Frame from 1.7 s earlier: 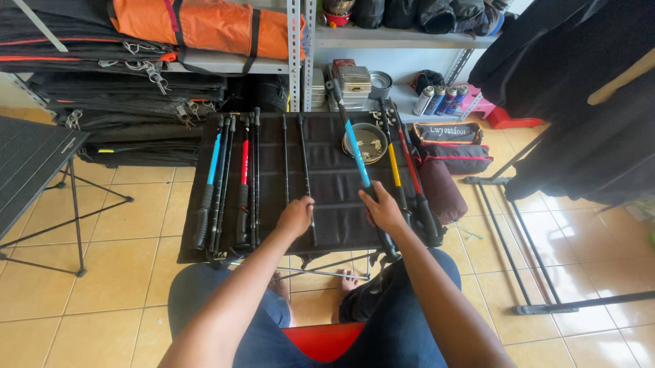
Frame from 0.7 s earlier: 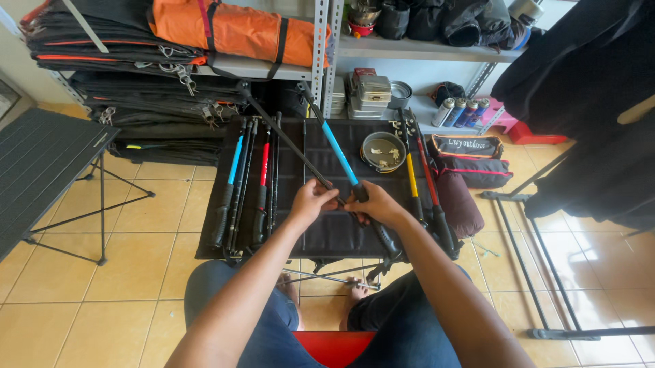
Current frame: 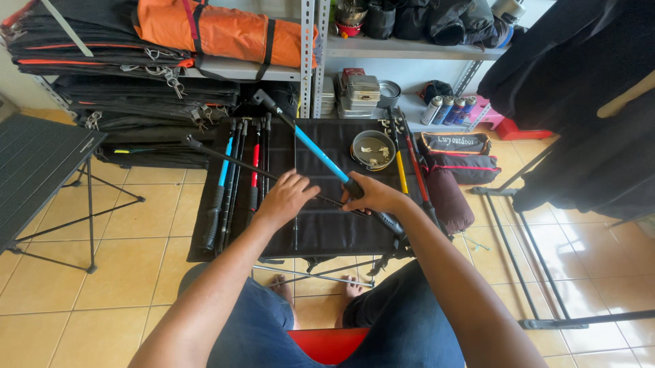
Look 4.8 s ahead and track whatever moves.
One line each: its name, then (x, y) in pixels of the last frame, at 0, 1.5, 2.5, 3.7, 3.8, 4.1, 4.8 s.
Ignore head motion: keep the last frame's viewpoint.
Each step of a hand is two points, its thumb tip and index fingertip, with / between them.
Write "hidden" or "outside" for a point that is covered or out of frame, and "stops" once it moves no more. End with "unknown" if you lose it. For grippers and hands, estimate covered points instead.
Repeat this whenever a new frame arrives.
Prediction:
blue trekking pole with black grip: (341, 176) (393, 198) (389, 198) (380, 207) (374, 207) (382, 204) (380, 208)
black pole section with clamp collar: (264, 173) (207, 206) (206, 203) (271, 207) (274, 207) (280, 200) (278, 208)
left hand: (317, 198)/(316, 189) (255, 202)/(262, 196) (262, 205)/(268, 200) (269, 211)/(268, 206) (277, 211)/(276, 204) (258, 197)/(257, 182) (257, 209)/(253, 203)
right hand: (342, 210)/(342, 190) (390, 200)/(392, 196) (386, 200)/(386, 195) (372, 209)/(372, 205) (368, 209)/(368, 204) (378, 207)/(379, 202) (373, 211)/(375, 206)

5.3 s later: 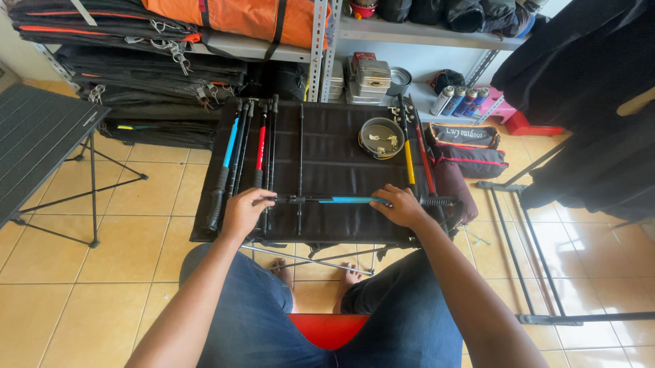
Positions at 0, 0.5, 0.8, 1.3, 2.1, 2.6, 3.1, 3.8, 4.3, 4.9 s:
black pole section with clamp collar: (280, 198) (287, 192) (293, 187) (289, 182) (290, 208) stops
small cream clamp lever: hidden hidden hidden hidden hidden hidden hidden (378, 136) (352, 182) (313, 202)
left hand: (274, 202)/(276, 195) (288, 209)/(277, 189) (307, 210)/(294, 201) (295, 209)/(288, 202) (299, 213)/(298, 204) (299, 212)/(299, 202) (302, 213)/(302, 203) (302, 211)/(303, 200) (301, 210)/(301, 200) (301, 210)/(297, 201)
right hand: (371, 204)/(372, 199) (377, 202)/(377, 198) (381, 200)/(383, 196) (379, 197)/(380, 194) (373, 209)/(377, 205) (385, 167)/(388, 165) (383, 146)/(379, 139) (380, 143)/(378, 133) (351, 183)/(351, 180) (305, 206)/(306, 199)

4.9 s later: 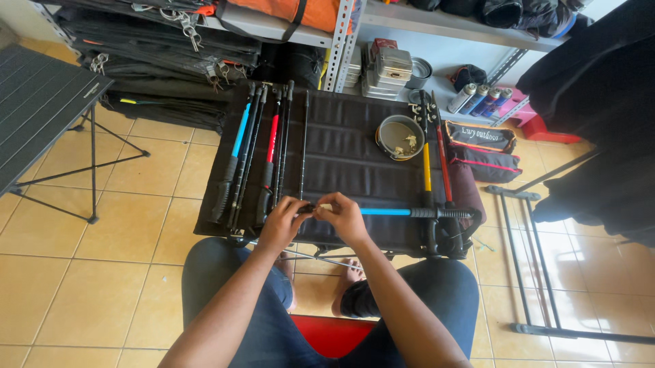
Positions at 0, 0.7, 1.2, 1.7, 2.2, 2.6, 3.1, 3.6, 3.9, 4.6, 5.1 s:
small cream clamp lever: (324, 206) (314, 218) (312, 215) (309, 211) (306, 210) (309, 214) stops
right hand: (316, 210)/(318, 202) (311, 215)/(316, 211) (313, 210)/(321, 210) (310, 214)/(319, 207) (311, 215)/(306, 205) (313, 218)/(311, 215) (312, 216)/(319, 213) (313, 221)/(312, 216) (347, 200)/(346, 198) (409, 150)/(409, 148) (410, 149)/(409, 148)

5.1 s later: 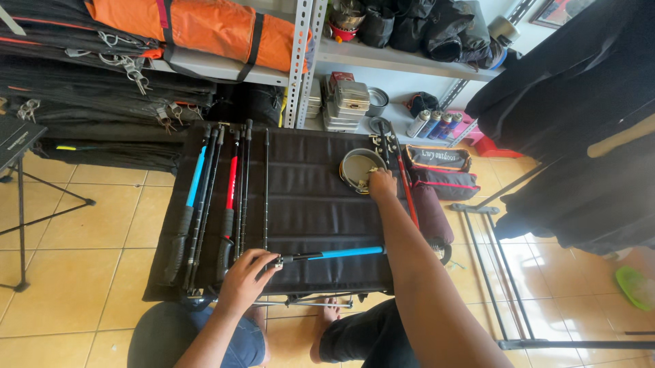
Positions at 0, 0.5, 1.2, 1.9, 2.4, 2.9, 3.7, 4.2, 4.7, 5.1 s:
small clamp screw: hidden (371, 174) (335, 187) (280, 250) stops
right hand: (374, 180)/(373, 178) (371, 181)/(370, 180) (334, 190)/(333, 185) (282, 251)/(281, 244) (280, 252)/(278, 248) (281, 251)/(282, 249) (279, 247)/(280, 247) stops

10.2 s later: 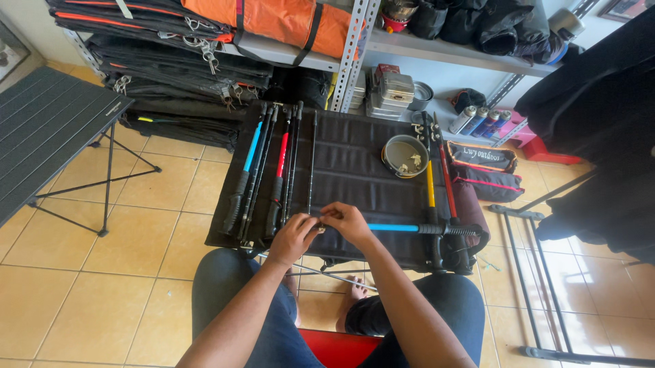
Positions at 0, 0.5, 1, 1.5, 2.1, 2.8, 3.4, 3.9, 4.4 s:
right hand: (320, 220)/(320, 212) (321, 220)/(321, 212) (332, 232)/(327, 219) (330, 235)/(329, 220) (330, 232)/(327, 219) (322, 215)/(321, 213) stops

